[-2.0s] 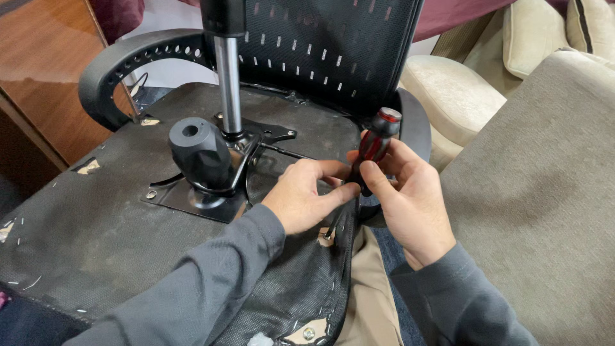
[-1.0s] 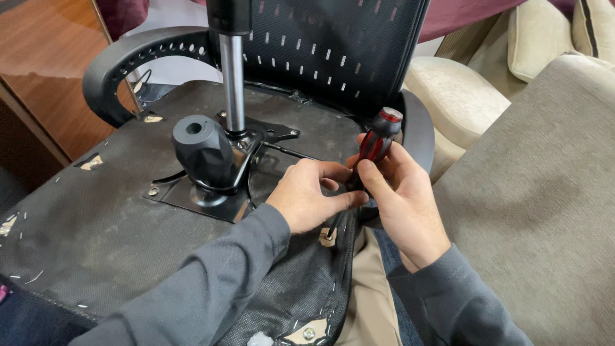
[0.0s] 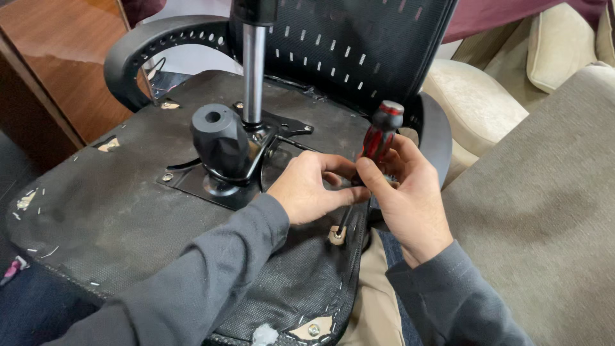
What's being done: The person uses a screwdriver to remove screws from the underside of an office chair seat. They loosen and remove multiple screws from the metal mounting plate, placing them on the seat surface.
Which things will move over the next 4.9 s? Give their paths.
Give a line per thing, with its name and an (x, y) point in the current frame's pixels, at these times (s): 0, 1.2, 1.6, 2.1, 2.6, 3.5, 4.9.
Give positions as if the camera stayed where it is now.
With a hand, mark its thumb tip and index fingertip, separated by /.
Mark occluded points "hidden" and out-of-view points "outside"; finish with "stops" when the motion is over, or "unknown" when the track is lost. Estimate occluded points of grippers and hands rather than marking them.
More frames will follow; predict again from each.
right hand: (362, 163)/(368, 144) (357, 165)/(356, 145) (358, 164)/(355, 150) (357, 165)/(355, 159) (358, 167)/(354, 161) (365, 162)/(353, 145) (361, 163)/(351, 136)

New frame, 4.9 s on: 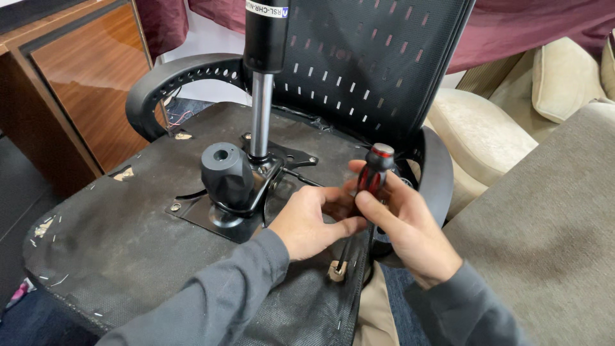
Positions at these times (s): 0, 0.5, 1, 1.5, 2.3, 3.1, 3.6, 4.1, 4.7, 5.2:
red and black screwdriver: (366, 190) (344, 186) (334, 188) (340, 183) (375, 193) (351, 188) (364, 185) (359, 190) stops
left hand: (359, 226)/(357, 215) (346, 211)/(346, 203) (339, 216)/(338, 205) (345, 216)/(344, 207) (362, 223)/(356, 209) (356, 222)/(348, 210) (358, 224)/(348, 207) (353, 220)/(354, 207) (354, 222)/(348, 211) (352, 233)/(344, 214)
right hand: (363, 198)/(354, 171) (396, 215)/(450, 184) (403, 229)/(457, 191) (340, 194)/(349, 165) (366, 208)/(363, 182) (351, 198)/(341, 186) (355, 198)/(351, 178) (354, 202)/(349, 178) (349, 202)/(345, 185) (349, 204)/(345, 191)

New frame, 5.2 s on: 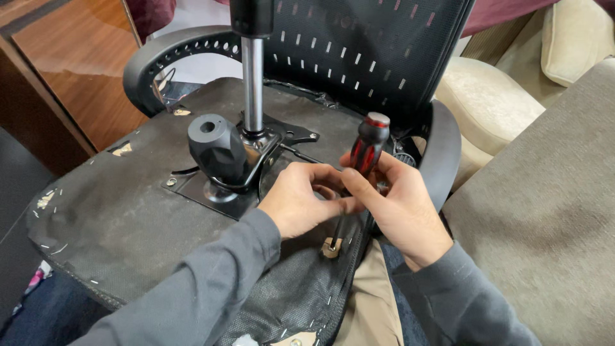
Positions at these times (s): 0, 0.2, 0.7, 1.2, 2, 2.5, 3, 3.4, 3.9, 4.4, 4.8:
left hand: (352, 207)/(344, 189) (358, 209)/(354, 192) (357, 203)/(351, 187) (356, 206)/(354, 192) (361, 207)/(364, 193) (360, 203)/(363, 189) (361, 199)/(355, 182) (362, 199)/(355, 178) (365, 202)/(355, 166) (360, 206)/(346, 188) (360, 203)/(349, 170)
right hand: (348, 176)/(344, 164) (350, 177)/(346, 155) (348, 173)/(340, 153) (354, 173)/(348, 151) (350, 177)/(349, 162) (349, 180)/(342, 161) (351, 177)/(344, 153) (357, 176)/(350, 153) (359, 179)/(351, 153) (354, 178)/(347, 160) (358, 175)/(348, 150)

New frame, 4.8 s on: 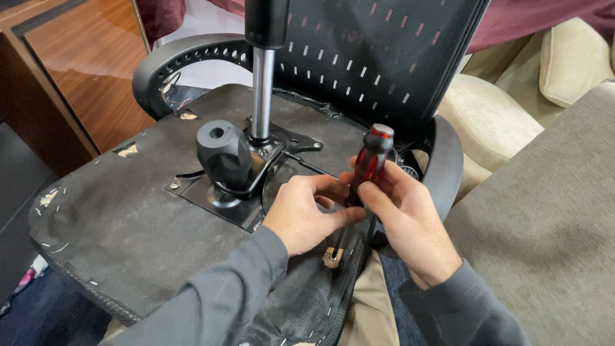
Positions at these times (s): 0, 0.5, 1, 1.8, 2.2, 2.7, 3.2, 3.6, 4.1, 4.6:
left hand: (363, 214)/(353, 181) (353, 220)/(344, 200) (358, 224)/(352, 207) (355, 222)/(347, 205) (353, 214)/(353, 197) (360, 212)/(355, 197) (354, 220)/(342, 200) (354, 227)/(341, 205) (360, 225)/(353, 204) (362, 217)/(364, 178)
right hand: (362, 186)/(353, 161) (354, 195)/(353, 172) (352, 193)/(349, 173) (348, 191)/(345, 173) (340, 190)/(337, 172) (354, 187)/(352, 169) (352, 194)/(351, 174) (352, 196)/(349, 179) (354, 192)/(353, 172) (357, 189)/(349, 160)

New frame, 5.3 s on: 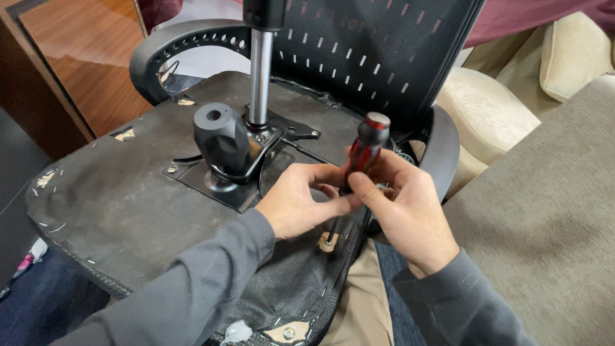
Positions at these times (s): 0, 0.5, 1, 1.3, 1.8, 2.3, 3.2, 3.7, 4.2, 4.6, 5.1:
red and black screwdriver: (358, 165) (362, 165) (369, 171) (367, 169) (367, 171) (365, 167) (364, 171) (377, 168) (371, 165) (372, 166) (367, 169)
left hand: (357, 206)/(353, 187) (358, 202)/(356, 182) (355, 211)/(344, 190) (356, 208)/(346, 187) (358, 216)/(346, 192) (362, 201)/(364, 181) (355, 209)/(346, 189) (366, 208)/(357, 183) (363, 201)/(362, 185) (369, 201)/(357, 174) (359, 213)/(341, 189)
right hand: (353, 179)/(350, 157) (361, 176)/(352, 148) (355, 183)/(354, 160) (359, 183)/(355, 154) (355, 185)/(354, 161) (361, 175)/(357, 148) (356, 185)/(353, 161) (365, 179)/(365, 156) (370, 174)/(369, 142) (365, 179)/(365, 142) (355, 181)/(356, 156)

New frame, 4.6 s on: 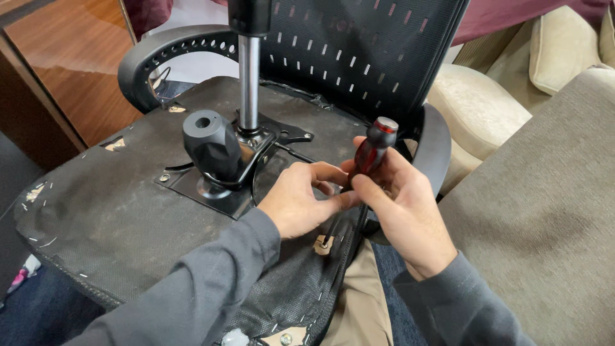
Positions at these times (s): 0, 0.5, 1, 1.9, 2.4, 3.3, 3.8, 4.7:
left hand: (361, 202)/(350, 175) (352, 214)/(334, 190) (353, 214)/(345, 191) (359, 206)/(354, 185) (356, 204)/(342, 183) (350, 212)/(336, 192) (356, 213)/(349, 187) (362, 209)/(352, 186)
right hand: (356, 180)/(355, 143) (346, 182)/(347, 157) (348, 183)/(348, 159) (356, 173)/(359, 140) (356, 174)/(353, 149) (346, 179)/(347, 156) (351, 179)/(351, 155) (355, 183)/(353, 146)

